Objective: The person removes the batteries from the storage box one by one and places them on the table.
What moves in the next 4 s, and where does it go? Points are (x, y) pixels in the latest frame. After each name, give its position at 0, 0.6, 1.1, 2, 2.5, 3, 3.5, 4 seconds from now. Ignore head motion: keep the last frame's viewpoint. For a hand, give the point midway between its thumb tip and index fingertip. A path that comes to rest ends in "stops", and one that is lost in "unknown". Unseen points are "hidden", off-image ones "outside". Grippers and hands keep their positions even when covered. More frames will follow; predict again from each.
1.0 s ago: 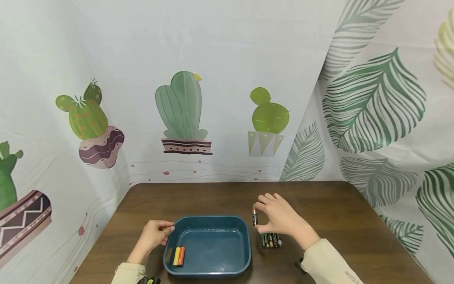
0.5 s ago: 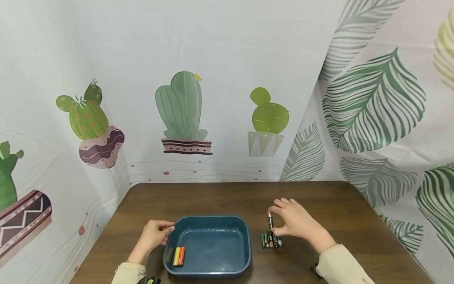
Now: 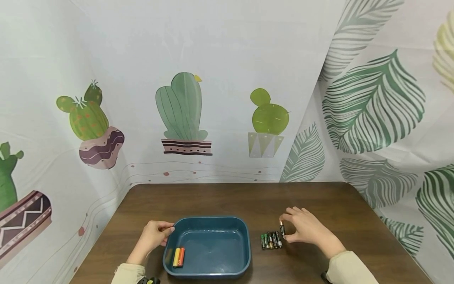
black and copper battery: (282, 229) (284, 237) stops
right hand: (284, 231) (287, 240) (284, 241) (284, 238) (278, 224) (250, 213) (218, 213) (193, 222)

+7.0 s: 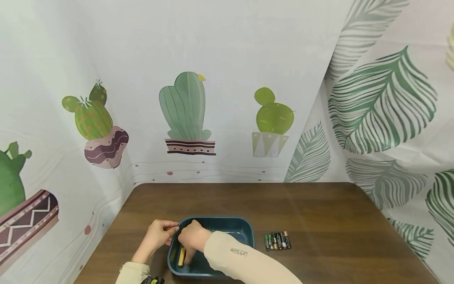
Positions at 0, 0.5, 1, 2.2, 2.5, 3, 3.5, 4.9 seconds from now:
orange battery: hidden (188, 244) (191, 233) (237, 218) (253, 216) (278, 223) (294, 236) (291, 239)
right hand: (186, 256) (187, 249) (191, 236) (240, 222) (256, 220) (281, 227) (296, 236) (294, 242)

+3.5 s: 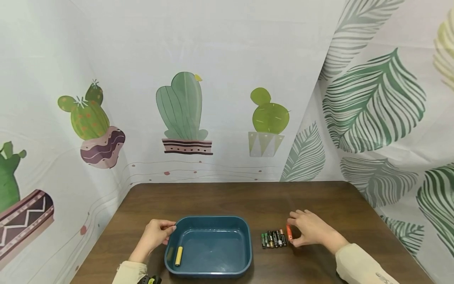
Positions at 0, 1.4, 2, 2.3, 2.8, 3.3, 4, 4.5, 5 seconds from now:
orange battery: (289, 234) (287, 237) (293, 237) (295, 236) (300, 236) (296, 236) (288, 237) stops
right hand: (292, 234) (290, 240) (289, 224) (298, 235) (301, 240) (298, 240) (289, 241) stops

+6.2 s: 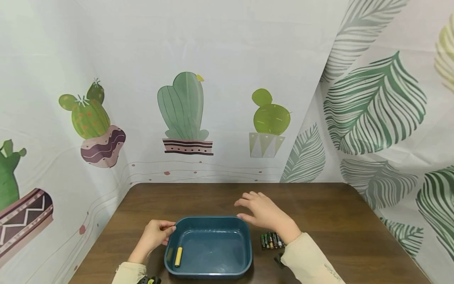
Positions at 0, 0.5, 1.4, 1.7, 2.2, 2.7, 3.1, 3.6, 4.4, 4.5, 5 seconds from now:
yellow battery: (178, 256) (178, 256) (178, 256) (178, 256) (178, 256) (178, 258) (178, 258) (182, 252) (193, 228) (195, 226) (212, 218)
right hand: (237, 213) (212, 217) (181, 241) (180, 245) (182, 259) (179, 260) (179, 261) (180, 256) (193, 231) (195, 228) (214, 220)

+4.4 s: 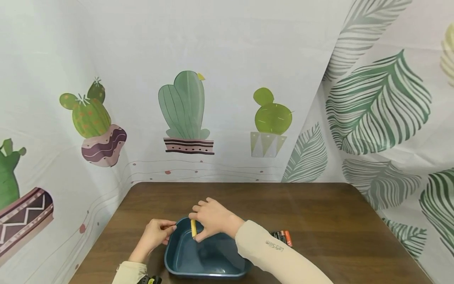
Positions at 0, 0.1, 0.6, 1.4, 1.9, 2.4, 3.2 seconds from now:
yellow battery: (194, 228) (196, 226) (213, 218) (261, 213) (289, 221) (295, 235) (292, 238)
right hand: (193, 231) (196, 228) (214, 220) (262, 215) (290, 223) (296, 237) (294, 242)

